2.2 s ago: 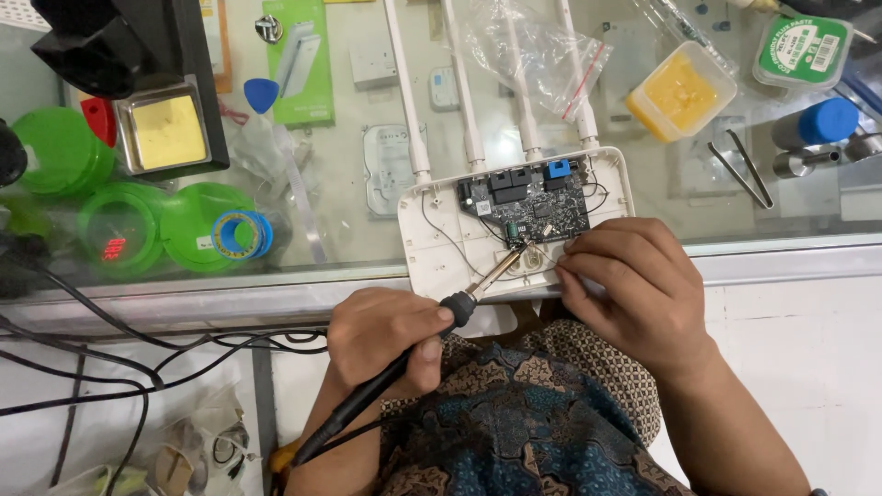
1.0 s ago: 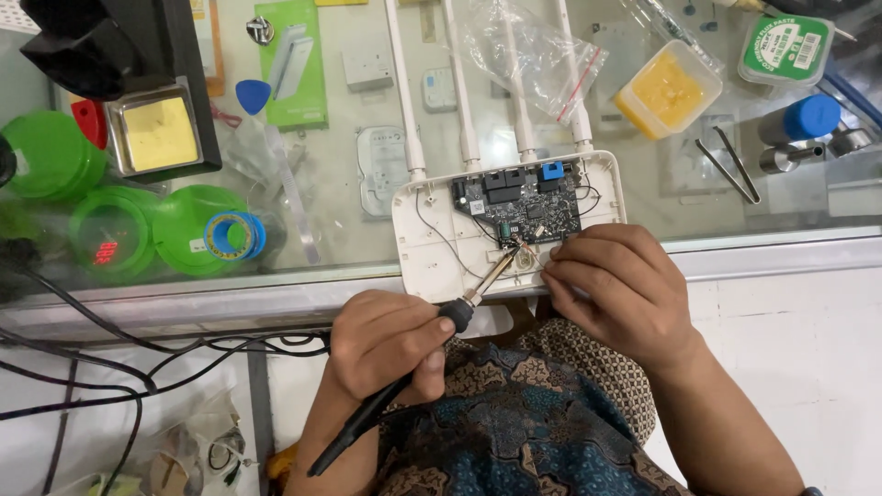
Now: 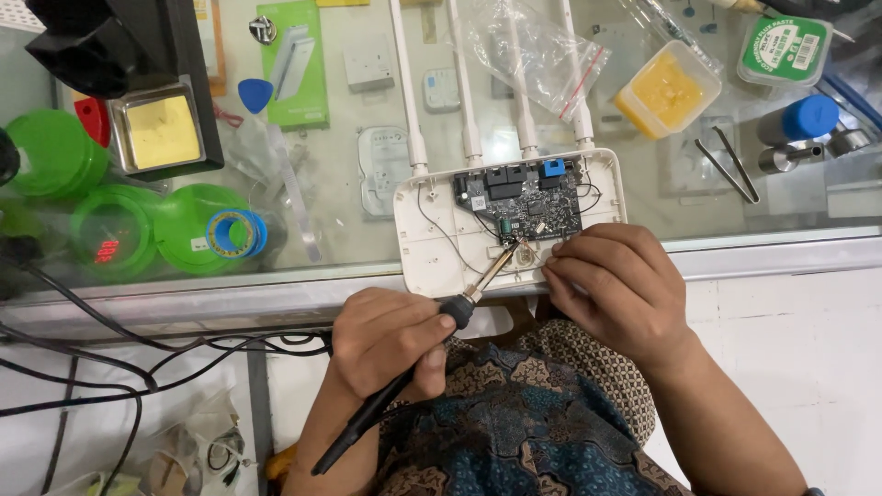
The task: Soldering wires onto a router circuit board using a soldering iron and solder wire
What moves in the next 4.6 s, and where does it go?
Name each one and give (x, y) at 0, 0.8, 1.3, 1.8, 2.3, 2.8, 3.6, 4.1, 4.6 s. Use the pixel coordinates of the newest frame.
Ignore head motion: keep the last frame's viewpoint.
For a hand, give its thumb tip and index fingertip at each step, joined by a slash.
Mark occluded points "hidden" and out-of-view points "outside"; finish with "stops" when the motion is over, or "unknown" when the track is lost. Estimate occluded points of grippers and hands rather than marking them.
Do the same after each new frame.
black soldering iron: (415, 354) (420, 358) (407, 348) (395, 326) (385, 349) (385, 347) (389, 340) (388, 343) (385, 355)
pink spool of solder wick: hidden hidden hidden hidden (689, 258) (687, 223) (641, 218) (588, 233) (596, 244)
left hand: (435, 347)/(445, 324) (442, 357)/(455, 334) (424, 348)/(444, 324) (393, 326)/(416, 297) (388, 343)/(411, 317) (390, 347)/(410, 320) (392, 343)/(410, 318) (393, 345)/(411, 317) (391, 349)/(416, 332)
right hand: (545, 268)/(557, 263) (547, 264)/(558, 262) (546, 268)/(557, 266) (652, 240)/(641, 246) (640, 244)/(630, 244) (626, 224)/(619, 227) (585, 229)/(584, 240) (537, 243)/(538, 248) (550, 248)/(561, 253)

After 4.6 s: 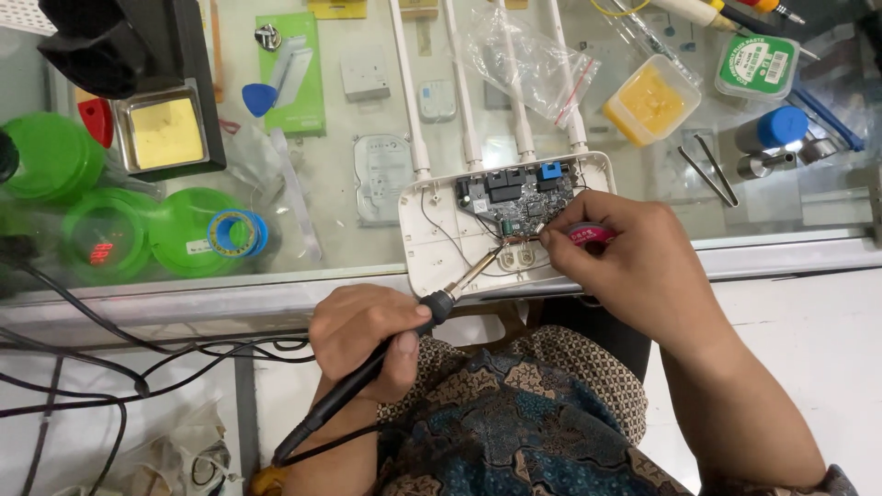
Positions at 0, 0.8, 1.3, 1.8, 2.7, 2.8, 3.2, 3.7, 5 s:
black soldering iron: (397, 342) (399, 336) (394, 337) (384, 337) (402, 336) (401, 335) (405, 339) (343, 273) (387, 276)
pink spool of solder wick: (590, 237) (591, 238) (591, 239) (601, 240) (602, 233) (603, 234) (600, 246) (615, 228) (595, 211)
left hand: (404, 334)/(424, 321) (410, 323)/(429, 308) (398, 328)/(418, 314) (385, 326)/(408, 312) (414, 321)/(434, 309) (414, 321)/(434, 309) (413, 320)/(430, 312) (360, 264)/(356, 249) (426, 258)/(422, 260)
right hand: (547, 241)/(557, 246) (548, 240)/(554, 247) (547, 241)/(552, 246) (550, 240)/(555, 246) (557, 236)/(563, 243) (556, 236)/(561, 243) (558, 246)/(559, 248) (571, 240)/(574, 245) (557, 230)/(561, 232)

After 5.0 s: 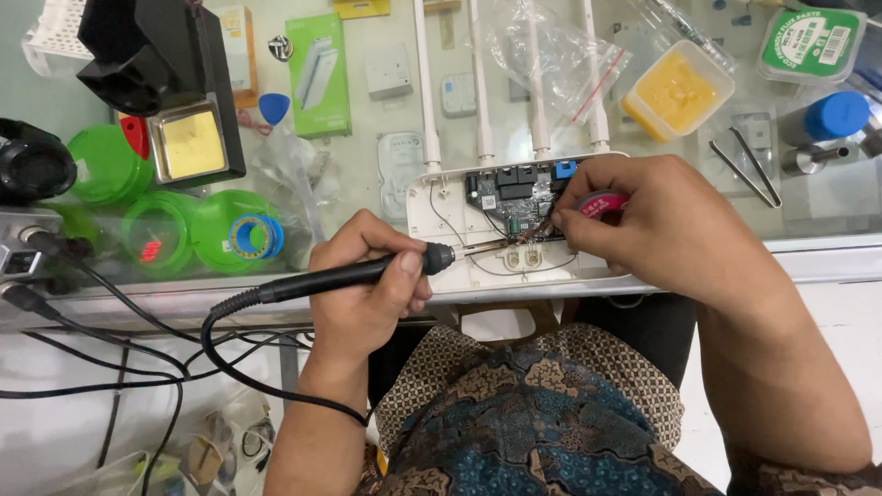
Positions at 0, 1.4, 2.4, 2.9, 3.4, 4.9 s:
black soldering iron: (379, 269) (379, 272) (381, 277) (387, 277) (391, 276) (358, 284)
left hand: (416, 252)/(416, 254) (416, 256)/(416, 255) (420, 261)/(420, 257) (428, 264)/(425, 255) (429, 261)/(428, 255) (389, 262)/(391, 260)

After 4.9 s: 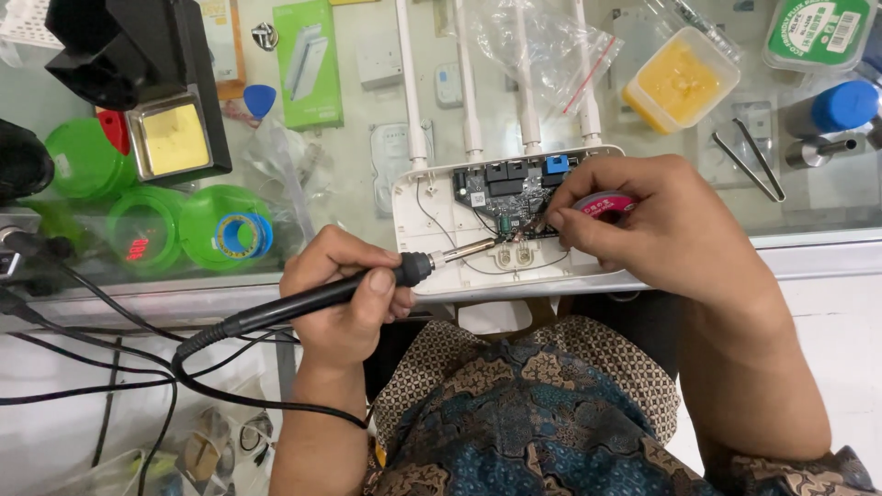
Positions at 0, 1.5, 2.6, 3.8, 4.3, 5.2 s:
black soldering iron: (353, 287) (373, 281) (370, 273) (368, 272) (361, 274) (342, 269)
left hand: (385, 264)/(387, 261) (412, 264)/(413, 258) (413, 255)/(412, 253) (413, 252)/(410, 256) (401, 256)/(402, 254) (366, 249)/(374, 245)
right hand: (560, 220)/(554, 217) (557, 227)/(553, 224) (557, 227)/(553, 224) (555, 228)/(551, 225) (556, 229)/(553, 224) (567, 279)/(569, 255)

